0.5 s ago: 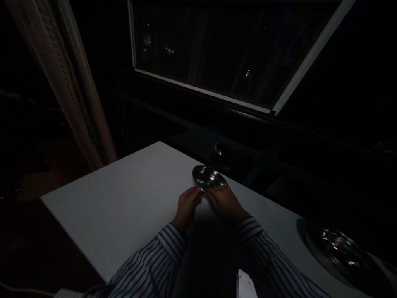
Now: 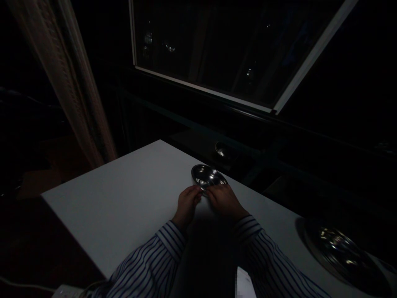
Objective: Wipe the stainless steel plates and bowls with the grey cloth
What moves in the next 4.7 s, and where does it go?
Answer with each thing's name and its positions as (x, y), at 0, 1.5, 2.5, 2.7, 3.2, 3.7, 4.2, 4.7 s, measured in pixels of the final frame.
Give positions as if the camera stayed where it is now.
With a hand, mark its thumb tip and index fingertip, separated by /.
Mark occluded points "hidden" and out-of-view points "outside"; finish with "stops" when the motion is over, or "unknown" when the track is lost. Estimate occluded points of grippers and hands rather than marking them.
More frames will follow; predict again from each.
stainless steel bowl: (209, 177) (209, 178) (218, 183) (226, 189) (251, 205) (282, 234) (292, 244) (292, 245)
left hand: (201, 187)/(200, 187) (200, 188)/(199, 189) (193, 186)/(194, 186) (199, 189)/(199, 186) (220, 204)/(216, 192) (246, 222)/(242, 212) (252, 229)/(244, 220) (252, 231)/(245, 223)
right hand: (207, 191)/(205, 192) (209, 193)/(209, 192) (224, 201)/(219, 199) (231, 213)/(227, 212) (276, 241)/(273, 225) (307, 259)/(295, 240) (297, 275)/(289, 251) outside/(339, 287)

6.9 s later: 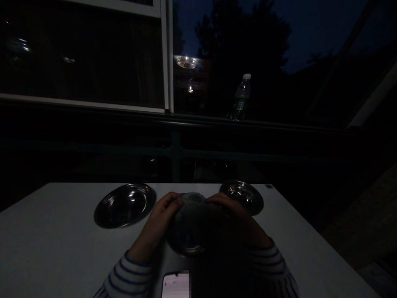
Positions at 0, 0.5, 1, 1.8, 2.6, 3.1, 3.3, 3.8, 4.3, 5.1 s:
stainless steel bowl: (189, 233) (189, 233) (189, 233) (189, 233) (189, 233) (189, 233) (189, 233) (188, 226) (187, 233) (181, 225)
grey cloth: (194, 216) (193, 223) (198, 216) (194, 206) (199, 202) (194, 214) (204, 210) (221, 211) (226, 216) (219, 220)
left hand: (184, 200)/(185, 202) (178, 202)/(180, 208) (185, 209)/(179, 212) (178, 192)/(181, 192) (192, 210)/(193, 201) (187, 198)/(188, 195) (164, 193)/(165, 197) (173, 224)/(172, 216) (165, 222)/(170, 209) (161, 217)/(170, 206)
right hand: (211, 216)/(205, 204) (211, 208)/(214, 210) (213, 199)/(210, 193) (207, 194)/(203, 189) (214, 190)/(214, 180) (206, 197)/(199, 198) (217, 193)/(211, 193) (231, 198)/(227, 196) (239, 206)/(233, 201) (228, 210)/(224, 203)

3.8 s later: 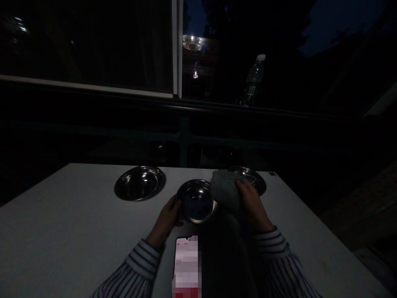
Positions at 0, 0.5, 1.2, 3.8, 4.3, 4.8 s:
grey cloth: (227, 190) (231, 194) (225, 198) (194, 225) (201, 224) (191, 221)
left hand: (183, 201)/(181, 195) (176, 197)/(179, 188) (172, 193)/(179, 186) (170, 194)/(181, 195) stops
right hand: (237, 179)/(232, 178) (244, 186)/(238, 182) (233, 190)/(229, 184) (183, 231)/(177, 217) (192, 229)/(183, 214) (182, 226)/(175, 213)

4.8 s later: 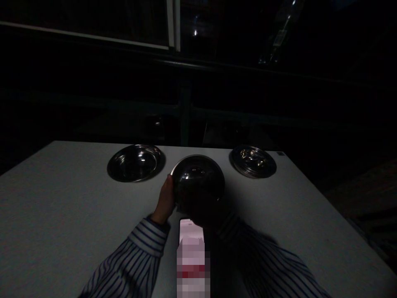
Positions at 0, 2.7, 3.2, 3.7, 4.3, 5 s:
grey cloth: (194, 201) (193, 178) (199, 192) (205, 208) (208, 205) (204, 201)
right hand: (185, 206)/(177, 194) (178, 189)/(176, 176) unknown

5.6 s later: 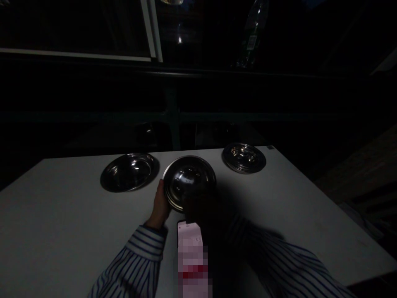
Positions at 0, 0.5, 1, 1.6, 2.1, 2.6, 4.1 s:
grey cloth: (192, 204) (186, 205) (183, 203) (183, 201) (185, 204) (195, 207) (198, 210)

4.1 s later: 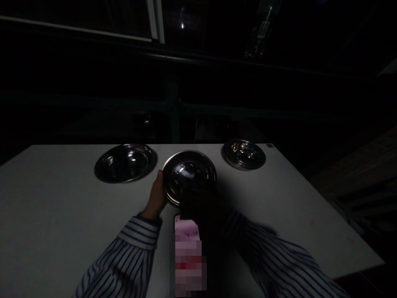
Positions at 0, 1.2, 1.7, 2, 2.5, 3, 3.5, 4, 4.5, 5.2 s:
grey cloth: (195, 204) (202, 202) (208, 198) (183, 202) (195, 199) (203, 200) (197, 199) (187, 203) (192, 201) (187, 200)
right hand: (185, 208)/(176, 195) (188, 206)/(180, 196) (194, 204)/(189, 200) (173, 207)/(172, 199) (182, 202)/(180, 197) (192, 204)/(186, 199) (184, 205)/(179, 198) (178, 207)/(173, 195) (181, 205)/(175, 193) (180, 201)/(174, 193)

